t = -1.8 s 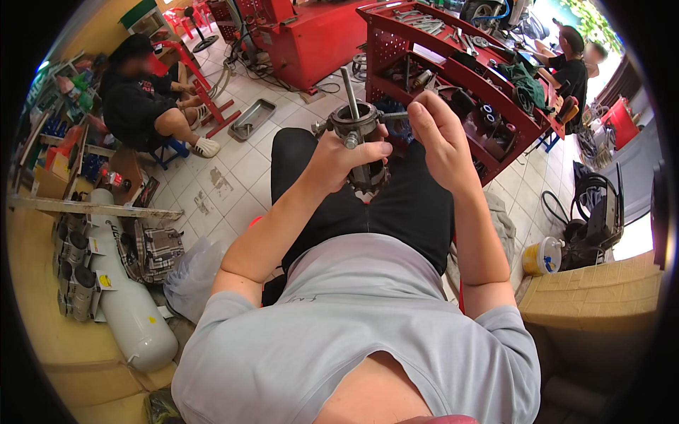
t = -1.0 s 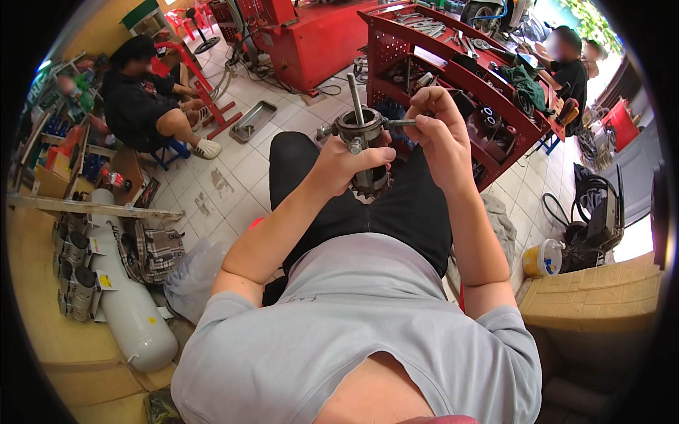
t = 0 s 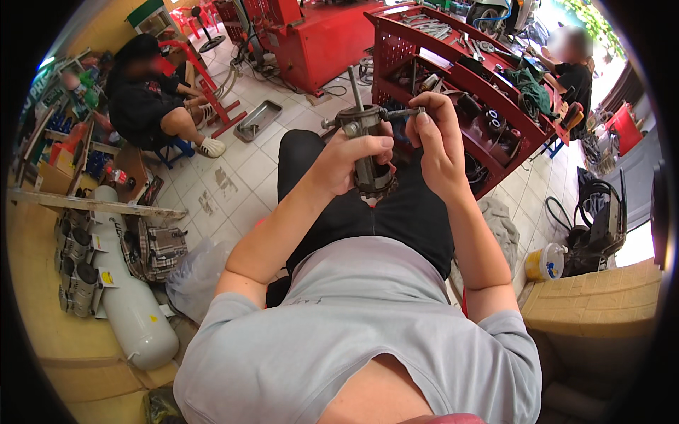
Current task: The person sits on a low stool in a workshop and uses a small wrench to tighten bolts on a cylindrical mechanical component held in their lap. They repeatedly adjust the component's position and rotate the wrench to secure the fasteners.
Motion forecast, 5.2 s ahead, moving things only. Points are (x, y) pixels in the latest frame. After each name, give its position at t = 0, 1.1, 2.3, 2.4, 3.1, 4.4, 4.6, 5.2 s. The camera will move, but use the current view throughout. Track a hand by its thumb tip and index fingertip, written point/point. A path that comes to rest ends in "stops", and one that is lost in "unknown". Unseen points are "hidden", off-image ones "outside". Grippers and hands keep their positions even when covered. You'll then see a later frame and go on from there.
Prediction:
cylindrical metal component with central shaft: (366, 145) (367, 142) (363, 144) (363, 143) (353, 133) (361, 136) (365, 136) (365, 129)
steel hex bolt: (328, 124) (328, 128) (326, 124) (326, 123) (332, 116) (350, 130) (353, 130) (356, 127)
left hand: (384, 139)/(390, 130) (391, 145)/(390, 133) (387, 140)/(387, 129) (385, 138)/(387, 127) (376, 128)/(368, 127) (375, 133)/(368, 132) (378, 133)/(371, 135) (381, 129)/(369, 129)
right hand: (419, 115)/(411, 102) (423, 104)/(418, 103) (424, 107)/(418, 100) (428, 107)/(420, 98) (413, 98)/(400, 105) (513, 93)/(515, 86) (473, 87)/(473, 81) (357, 110)/(374, 118)

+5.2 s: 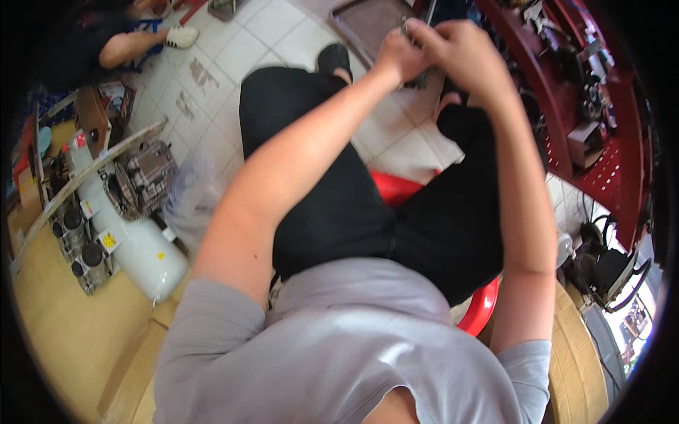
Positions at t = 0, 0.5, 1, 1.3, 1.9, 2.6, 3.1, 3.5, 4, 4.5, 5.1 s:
cylindrical metal component with central shaft: (417, 53) (420, 23) (429, 24) (423, 19) stops
steel hex bolt: hidden (437, 33) (455, 34) (448, 28) (448, 24) (452, 22) (450, 25) (451, 21) (448, 26) stops
steel hex bolt: (401, 42) (405, 33) (425, 46) (423, 41) stops
left hand: (443, 54)/(422, 42) (434, 39)/(409, 6) (456, 42)/(440, 19) (459, 46)/(432, 18) (458, 40)/(432, 13) (457, 39)/(432, 16) (459, 40)/(431, 18) (456, 36)/(432, 11) (453, 32)/(429, 15) (456, 39)/(431, 18) (457, 38)/(430, 18)
right hand: (412, 30)/(439, 45) (442, 28)/(445, 37) (464, 14)/(453, 34) (454, 14)/(451, 40) (458, 16)/(450, 29) (460, 22)/(455, 24) (458, 21)/(452, 25) (461, 20)/(455, 22) (458, 19)/(453, 27) (459, 20)/(456, 28) (460, 26)/(456, 26)

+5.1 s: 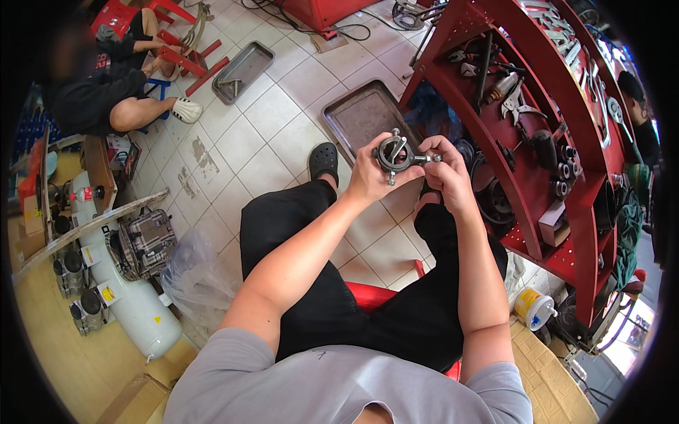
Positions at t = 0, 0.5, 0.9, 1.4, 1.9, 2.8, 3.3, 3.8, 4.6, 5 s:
right hand: (428, 158)/(425, 156) (428, 159)/(425, 154) (432, 159)/(429, 160) (432, 158)/(432, 164) (431, 146)/(433, 161) (431, 144)/(431, 161) (428, 151)/(425, 155) (429, 148)/(428, 157) (428, 149)/(429, 158) (433, 143)/(432, 161)

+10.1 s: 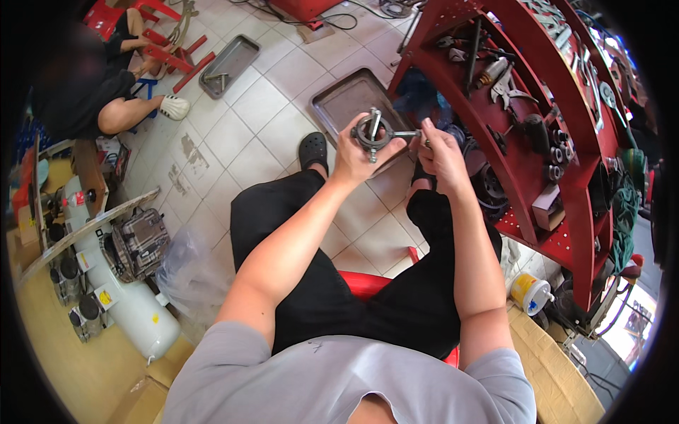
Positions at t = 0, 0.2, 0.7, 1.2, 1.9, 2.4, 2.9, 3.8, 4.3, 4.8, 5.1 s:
cylindrical metal component with central shaft: (372, 134) (369, 133) (373, 134) (370, 129) (379, 154) (378, 147) (391, 145) (379, 125) stops
steel hex bolt: (406, 134) (402, 133) (407, 135) (404, 127) (406, 127) (405, 126) (444, 138) hidden hidden hidden hidden
steel hex bolt: (373, 156) (369, 155) (372, 156) (369, 149) (362, 130) (371, 137) (381, 137) (399, 136) stops
left hand: (406, 143)/(382, 134) (401, 143)/(377, 134) (404, 144)/(378, 134) (400, 138)/(378, 135) (377, 116)/(394, 135) (396, 134)/(393, 140) (403, 151)/(399, 129) (390, 138)/(375, 113) (390, 136)/(374, 113) unknown
right hand: (424, 120)/(416, 145) (425, 118)/(416, 141) (422, 123)/(416, 141) (416, 130)/(412, 124) (414, 132)/(415, 119) (419, 124)/(413, 129) (446, 123)/(440, 129) (403, 131)/(393, 146) (402, 133)/(401, 145) stops

